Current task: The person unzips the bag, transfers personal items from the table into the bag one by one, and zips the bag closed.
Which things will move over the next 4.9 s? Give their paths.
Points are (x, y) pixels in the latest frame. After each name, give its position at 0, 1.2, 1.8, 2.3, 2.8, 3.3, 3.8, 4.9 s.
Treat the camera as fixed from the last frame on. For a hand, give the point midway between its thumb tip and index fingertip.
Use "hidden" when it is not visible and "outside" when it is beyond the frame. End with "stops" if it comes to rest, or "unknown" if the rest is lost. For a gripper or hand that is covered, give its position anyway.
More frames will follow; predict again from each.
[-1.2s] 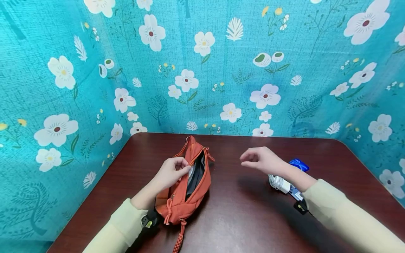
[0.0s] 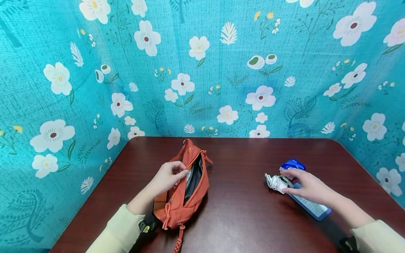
white charger with coiled cable: (277, 183) (276, 182) (259, 169) (232, 163) (207, 162) (202, 167) (200, 171) (199, 172)
right hand: (284, 182) (280, 184) (263, 170) (238, 164) (213, 163) (209, 168) (204, 169) (208, 171)

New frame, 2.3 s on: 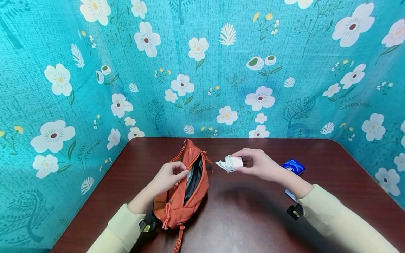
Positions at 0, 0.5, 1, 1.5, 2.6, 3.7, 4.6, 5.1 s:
white charger with coiled cable: (231, 164) (206, 163) (202, 168) (199, 171) (198, 173) (205, 180) stops
left hand: (191, 174) (191, 173) (189, 171) (191, 169) (187, 168) (182, 165) stops
right hand: (237, 165) (213, 163) (209, 169) (203, 169) (207, 171) (210, 179) (218, 181) (221, 178)

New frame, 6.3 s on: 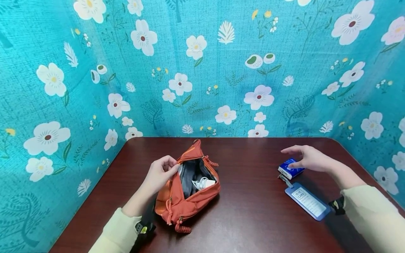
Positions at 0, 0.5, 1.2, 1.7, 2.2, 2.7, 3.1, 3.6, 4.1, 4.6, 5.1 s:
blue tissue pack: (291, 169) (290, 168) (287, 168) (283, 163) (267, 157) (247, 156) (231, 160) (209, 165) (203, 170) stops
right hand: (289, 160) (290, 170) (289, 169) (284, 163) (266, 157) (247, 157) (232, 160) (213, 166) (208, 170) stops

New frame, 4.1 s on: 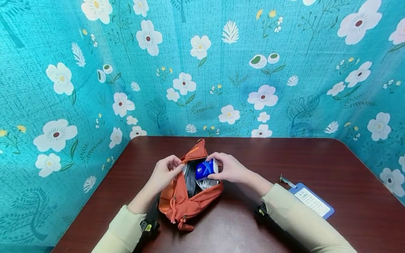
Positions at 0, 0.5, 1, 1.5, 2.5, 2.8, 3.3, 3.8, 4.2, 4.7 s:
right hand: (211, 169) (207, 168) (210, 167) (211, 166) (211, 170) (223, 168) (269, 180) (296, 186) (303, 191) (304, 195)

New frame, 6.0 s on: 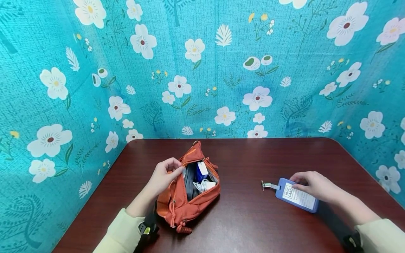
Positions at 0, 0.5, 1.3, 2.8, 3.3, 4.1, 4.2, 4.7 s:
blue ID badge holder with clip: (297, 195) (278, 188) (231, 180) (201, 181) (198, 179) stops
right hand: (294, 187) (277, 179) (233, 168) (205, 170) (203, 173) (201, 171) (200, 171) (202, 175)

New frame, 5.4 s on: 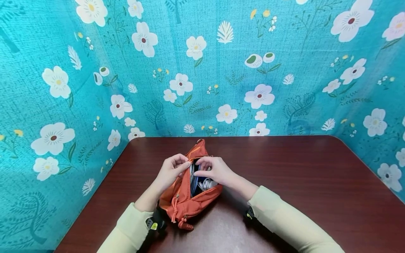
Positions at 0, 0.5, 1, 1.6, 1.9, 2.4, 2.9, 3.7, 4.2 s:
left hand: (193, 163) (192, 164) (190, 163) (190, 163) (190, 164) (189, 165) (190, 165) (193, 150) (200, 144)
right hand: (198, 170) (197, 169) (198, 169) (215, 155) (214, 154) (210, 158) (210, 158) (210, 154) (209, 153)

